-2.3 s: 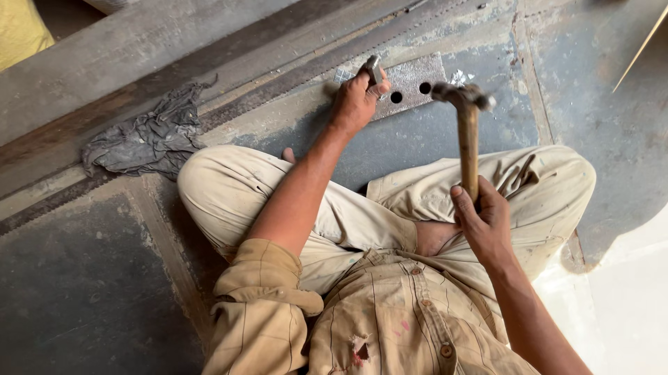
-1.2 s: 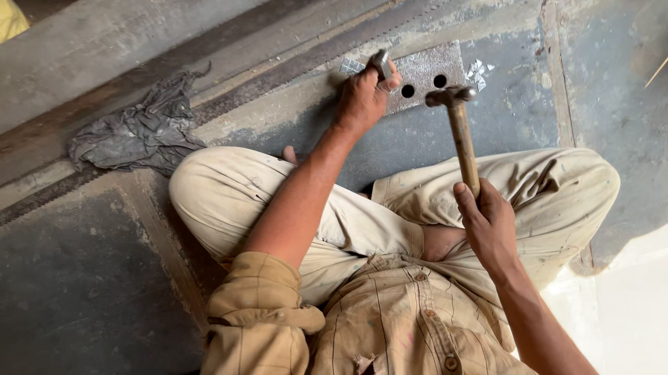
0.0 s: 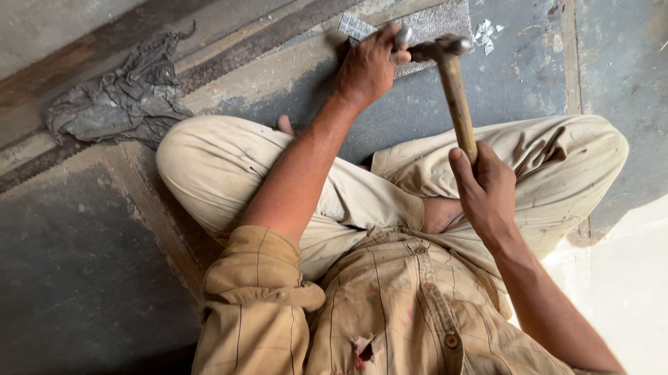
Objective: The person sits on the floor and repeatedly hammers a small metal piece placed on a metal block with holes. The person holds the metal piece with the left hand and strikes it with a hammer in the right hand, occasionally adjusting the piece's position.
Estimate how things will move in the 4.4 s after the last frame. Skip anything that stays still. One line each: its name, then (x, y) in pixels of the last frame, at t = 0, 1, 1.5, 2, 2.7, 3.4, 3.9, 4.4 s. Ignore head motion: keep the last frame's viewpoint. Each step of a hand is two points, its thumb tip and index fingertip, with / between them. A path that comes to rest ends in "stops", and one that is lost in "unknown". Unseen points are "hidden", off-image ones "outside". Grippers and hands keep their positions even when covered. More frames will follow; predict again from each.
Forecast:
ball-peen hammer with wooden handle: (455, 99) (401, 169) (405, 164) (403, 162) (407, 167) (404, 167) (467, 127) (523, 111)
short steel chisel: (401, 37) (362, 29) (370, 26) (367, 23) (360, 11) (375, 31) hidden hidden
small shiny patterned metal strip: (360, 29) hidden hidden hidden (380, 51) (336, 19) hidden hidden
left hand: (413, 53)/(401, 37) (380, 35)/(376, 41) (382, 31)/(380, 24) (381, 24)/(378, 17) (376, 24)/(372, 9) (386, 36)/(380, 24) unknown
right hand: (454, 149)/(464, 169) (394, 189)/(389, 198) (399, 178)/(391, 192) (399, 173)/(390, 192) (407, 176)/(396, 198) (404, 176)/(394, 195) (444, 183)/(436, 177) (494, 177)/(486, 172)

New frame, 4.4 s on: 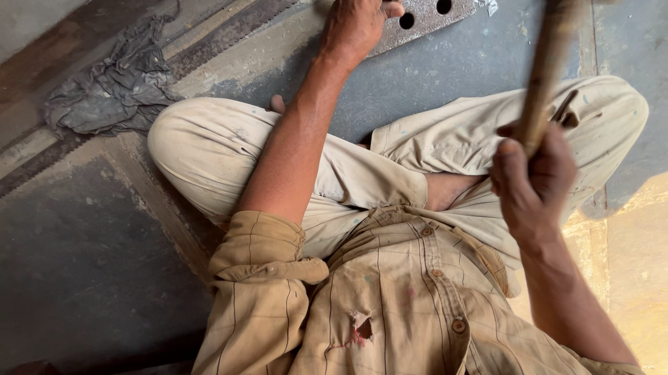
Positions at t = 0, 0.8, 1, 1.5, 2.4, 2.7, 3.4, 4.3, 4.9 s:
ball-peen hammer with wooden handle: (547, 68) (515, 70) (524, 70) (511, 63) (654, 141) (472, 62) (528, 66) (478, 59) (502, 80)
short steel chisel: hidden (378, 4) (379, 3) outside outside outside outside outside outside
right hand: (514, 144)/(506, 140) (489, 137)/(491, 151) (495, 141)/(494, 153) (477, 116)/(483, 122) (569, 171)/(551, 170) (473, 111)/(483, 126) (500, 145)/(498, 157) (474, 114)/(483, 121) (485, 141)/(484, 155)

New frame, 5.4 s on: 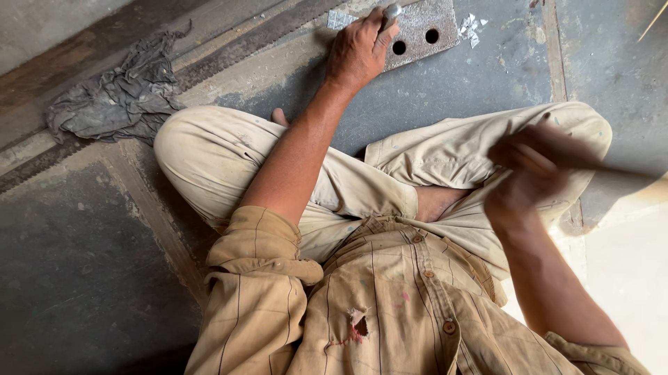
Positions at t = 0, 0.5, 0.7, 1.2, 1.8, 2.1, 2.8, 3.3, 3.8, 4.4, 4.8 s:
ball-peen hammer with wooden handle: (605, 167) (486, 85) (492, 94) (608, 163) (476, 95) (505, 101) (504, 99) (503, 96) (507, 96) (499, 94) (645, 198)
short steel chisel: (388, 18) (378, 11) (380, 17) (392, 15) (373, 10) (376, 10) (380, 15) (375, 18) (375, 21) (379, 21) (388, 23)
left hand: (396, 27)/(384, 23) (393, 18)/(387, 15) (394, 20)/(387, 20) (401, 28)/(388, 21) (386, 10)/(382, 10) (390, 16)/(385, 16) (393, 27)/(373, 32) (388, 27)/(376, 26) (385, 32)/(365, 42) (387, 37)/(372, 33) (392, 37)/(377, 24)
right hand: (531, 133)/(506, 142) (474, 139)/(477, 161) (478, 149)/(478, 166) (515, 131)/(497, 137) (464, 155)/(462, 169) (478, 162)/(472, 171) (480, 153)/(479, 166) (480, 152)/(477, 165) (481, 152)/(478, 163) (478, 150)/(474, 162) (579, 162)/(568, 149)

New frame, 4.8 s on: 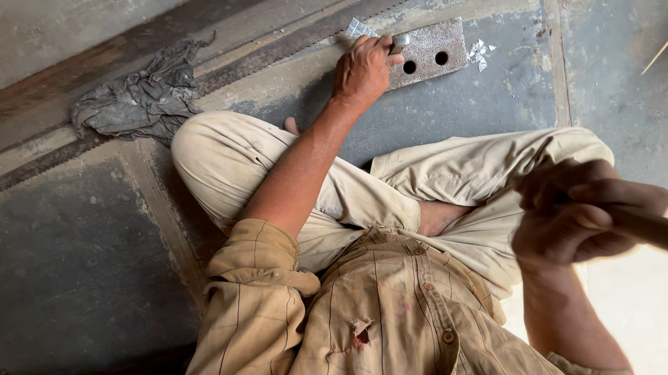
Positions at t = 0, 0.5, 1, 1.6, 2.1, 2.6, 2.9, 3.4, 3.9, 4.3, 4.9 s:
ball-peen hammer with wooden handle: (639, 223) (479, 110) (482, 124) (485, 125) (637, 221) (477, 122) (482, 135) (484, 135) (485, 135) (532, 116) (450, 134)
small shiny patterned metal strip: (361, 31) (362, 27) (365, 29) (375, 31) (376, 31) (374, 28) (376, 32) stops
left hand: (401, 57)/(387, 44) (399, 47)/(375, 50) (396, 57)/(382, 55) (402, 64)/(394, 57) (390, 62)/(393, 56) (395, 53)/(395, 48) (398, 61)/(389, 56) (398, 62)/(393, 57) (400, 57)/(394, 50) (403, 67)/(395, 61) (403, 64)/(392, 54)
right hand: (574, 185)/(565, 171) (464, 158)/(469, 176) (466, 171)/(466, 190) (468, 174)/(467, 193) (570, 191)/(538, 183) (465, 168)/(467, 187) (469, 179)/(468, 197) (499, 161)/(491, 164) (469, 180)/(470, 198) (503, 179)/(497, 191) (445, 179)/(445, 193)

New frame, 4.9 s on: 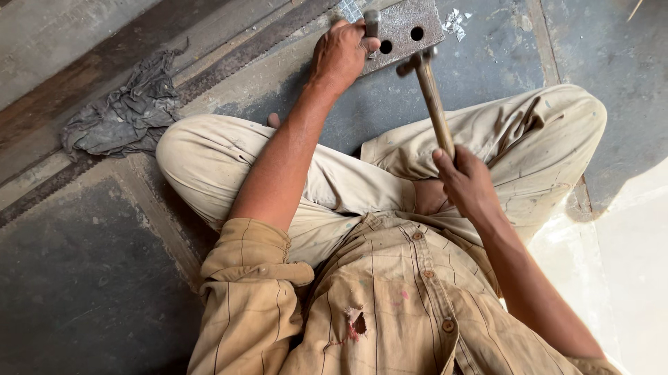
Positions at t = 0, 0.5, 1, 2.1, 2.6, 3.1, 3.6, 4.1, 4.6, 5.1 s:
ball-peen hammer with wooden handle: (432, 104) (410, 167) (410, 167) (410, 167) (410, 167) (410, 167) (410, 167) (410, 167) (410, 167) (403, 159)
short steel chisel: (372, 30) (355, 9) outside (319, 14) (321, 13) (324, 16) outside outside outside (350, 10)
small shiny patterned metal strip: (350, 12) (367, 47) (362, 44) (357, 53) (356, 53) (359, 58) (357, 45) (343, 32) (353, 35) (359, 41)
left hand: (379, 41)/(368, 33) (366, 19)/(352, 25) outside/(342, 18) (343, 40)/(321, 39) (340, 42)/(324, 39) (345, 40)/(327, 36) (346, 19)/(328, 15) (328, 7)/(311, 12) (351, 9)/(343, 4) (363, 24)/(353, 16)
right hand: (435, 153)/(438, 168) (410, 132)/(424, 138) (365, 59)/(387, 64) (380, 52)/(387, 54) (379, 52)/(385, 53) (385, 64)/(390, 61) (448, 56)/(445, 50) (357, 80)/(359, 40) (356, 81)/(359, 39) (402, 186)/(414, 150)

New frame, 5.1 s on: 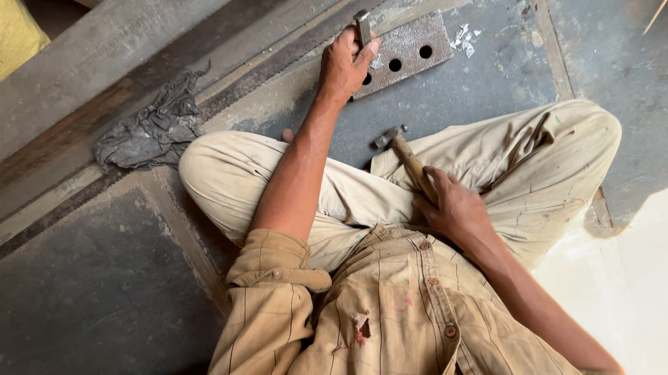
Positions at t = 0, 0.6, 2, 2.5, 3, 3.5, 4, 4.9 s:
ball-peen hammer with wooden handle: (417, 173) (469, 116) (458, 97) (487, 89) (424, 97) (462, 128) (499, 87) (479, 79)
short steel chisel: (364, 32) (370, 44) (366, 38) (375, 44) (383, 48) (369, 43) (374, 45) (373, 48)
small shiny patterned metal strip: (374, 60) hidden (340, 38) (347, 38) (351, 36) (346, 36) (350, 35) (352, 34)
left hand: (377, 44)/(368, 37) (387, 56)/(374, 43) (384, 50)/(374, 38) (388, 60)/(380, 45) (389, 62)/(380, 35) (387, 52)/(375, 39) (388, 59)/(379, 47) (388, 58)/(378, 49)
right hand: (416, 198)/(428, 164) (455, 181)/(472, 148) (462, 151)/(471, 171) (484, 158)/(483, 171) (448, 145)/(462, 154) (465, 175)/(466, 194) (490, 162)/(486, 172) (473, 141)/(483, 154)

